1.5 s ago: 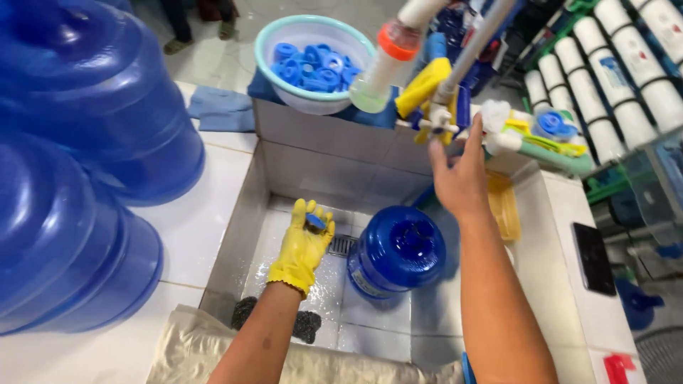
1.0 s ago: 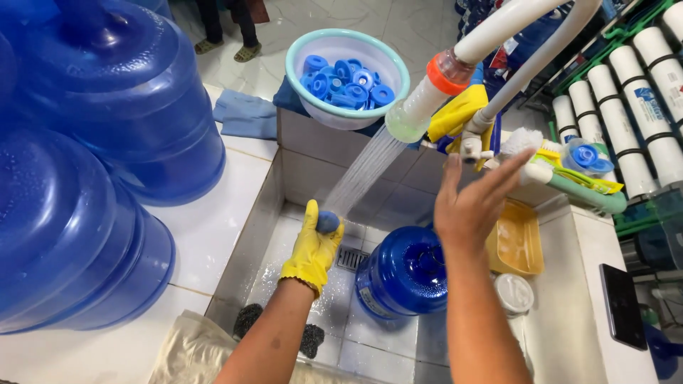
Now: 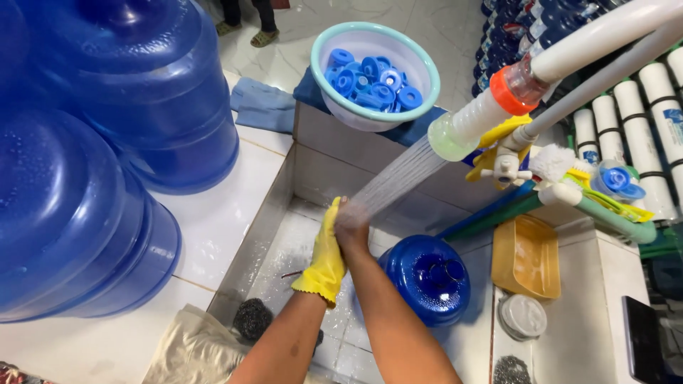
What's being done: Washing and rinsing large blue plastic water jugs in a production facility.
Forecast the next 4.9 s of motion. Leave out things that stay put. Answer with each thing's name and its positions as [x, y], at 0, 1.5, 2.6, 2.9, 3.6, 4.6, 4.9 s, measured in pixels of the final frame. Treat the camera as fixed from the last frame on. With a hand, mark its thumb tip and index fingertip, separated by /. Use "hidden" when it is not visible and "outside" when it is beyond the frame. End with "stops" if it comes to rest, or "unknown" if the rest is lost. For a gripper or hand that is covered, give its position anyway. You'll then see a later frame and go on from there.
blue bottle cap: hidden [331, 235] [356, 257] [342, 253] [355, 216] [348, 225] [337, 228]
left hand: [349, 203]/[342, 198] [327, 222]/[331, 209] [315, 237]/[342, 239] [333, 235]/[349, 227] [344, 197]/[362, 200] [362, 235]/[339, 192] [322, 210]/[342, 207]
right hand: [340, 207]/[341, 202] [513, 164]/[532, 150] [364, 264]/[356, 265] [385, 246]/[404, 225] [469, 183]/[525, 177] [478, 169]/[517, 180] [509, 158]/[523, 157]

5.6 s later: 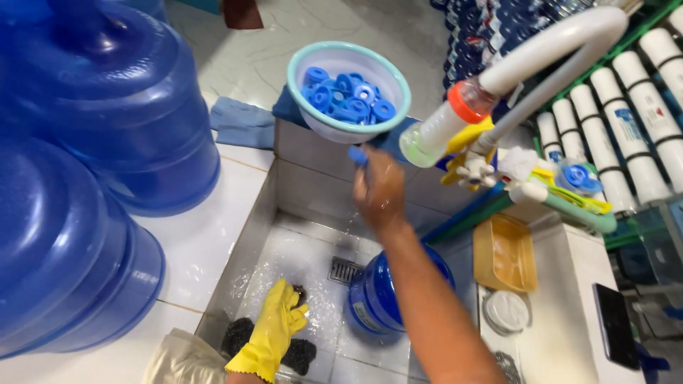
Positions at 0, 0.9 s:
large blue water jug: [386, 293] [453, 258]
long blue-handled bottle brush: [472, 209] [486, 198]
left hand: [281, 280]/[291, 287] [445, 282]/[448, 261]
right hand: [362, 171]/[361, 149] [471, 196]/[486, 203]

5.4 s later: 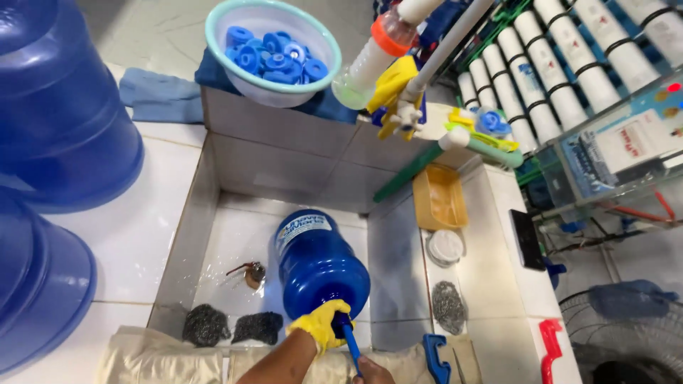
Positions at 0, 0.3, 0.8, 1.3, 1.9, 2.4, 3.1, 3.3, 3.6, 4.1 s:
large blue water jug: [320, 267] [315, 260] [306, 250] [304, 244] [307, 236] [308, 239] [303, 240] [304, 234] stops
long blue-handled bottle brush: [350, 339] [355, 332] [342, 323] [341, 315] [338, 310] [339, 311] [336, 316] [336, 316] [336, 312] [334, 309]
left hand: [352, 305]/[346, 309] [354, 299]/[342, 305] [341, 288]/[332, 294] [336, 277]/[334, 287] [339, 277]/[335, 281] [340, 278]/[336, 285] [336, 270]/[332, 282] stops
right hand: [357, 352]/[356, 354] [369, 365]/[371, 350] [354, 349]/[356, 343] [349, 330]/[345, 325] [353, 338]/[352, 328] [346, 334]/[345, 325] [348, 328]/[346, 322] [354, 341]/[351, 334] [347, 334]/[347, 328] [343, 337]/[345, 333]

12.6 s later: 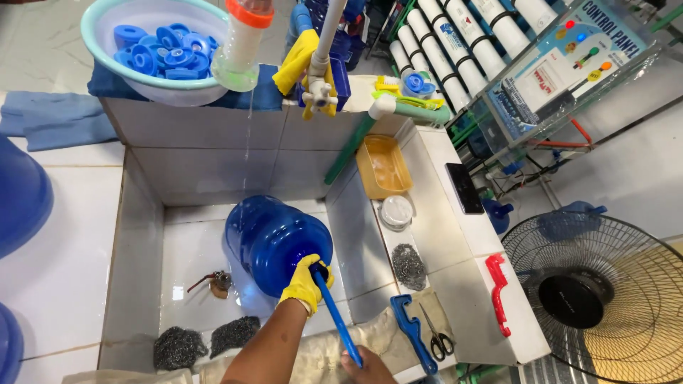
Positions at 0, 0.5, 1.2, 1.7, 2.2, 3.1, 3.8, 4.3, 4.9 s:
large blue water jug: [277, 245] [297, 254] [276, 251] [282, 250] [284, 251] [317, 263] [340, 273] [351, 275] [363, 274]
long blue-handled bottle brush: [334, 311] [367, 259] [436, 151] [347, 149] stops
silver steel wool scourer: [409, 266] [409, 266] [409, 266] [409, 266] [409, 266] [409, 266] [409, 266] [409, 258] [380, 172]
left hand: [313, 252]/[316, 263] [338, 264]/[334, 274] [270, 275]/[260, 281] [265, 251]/[240, 240] [217, 244]/[199, 239] [192, 304]/[208, 305] [304, 225]/[311, 248] [313, 260]/[311, 254] [320, 252]/[314, 249]

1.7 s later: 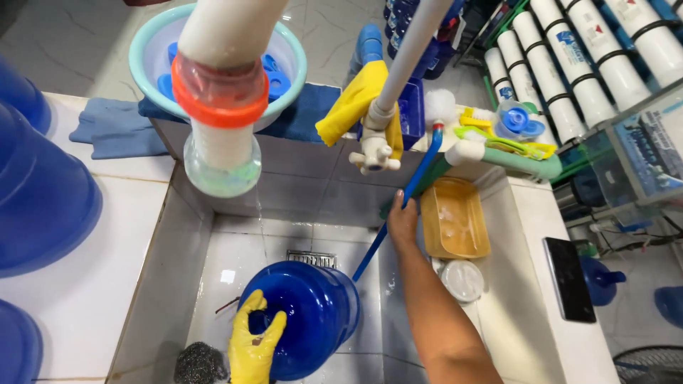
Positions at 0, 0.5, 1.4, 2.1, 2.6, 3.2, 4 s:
large blue water jug: [301, 316] [303, 320] [347, 319] [368, 353] [383, 350] [396, 366] [395, 370]
silver steel wool scourer: [462, 353] [462, 353] [462, 353] [462, 353] [463, 344] [444, 222] hidden
left hand: [281, 317]/[257, 294] [226, 302]/[213, 288] [216, 325]/[234, 325] [335, 286]/[341, 307] [341, 322]/[341, 310] [346, 328]/[343, 314] [343, 301]/[366, 300]
right hand: [401, 191]/[398, 203] [398, 185]/[410, 189] [404, 297]/[417, 304] [430, 346]/[441, 333] [459, 368]/[462, 346] [447, 233]/[451, 226] [360, 364]/[360, 329]

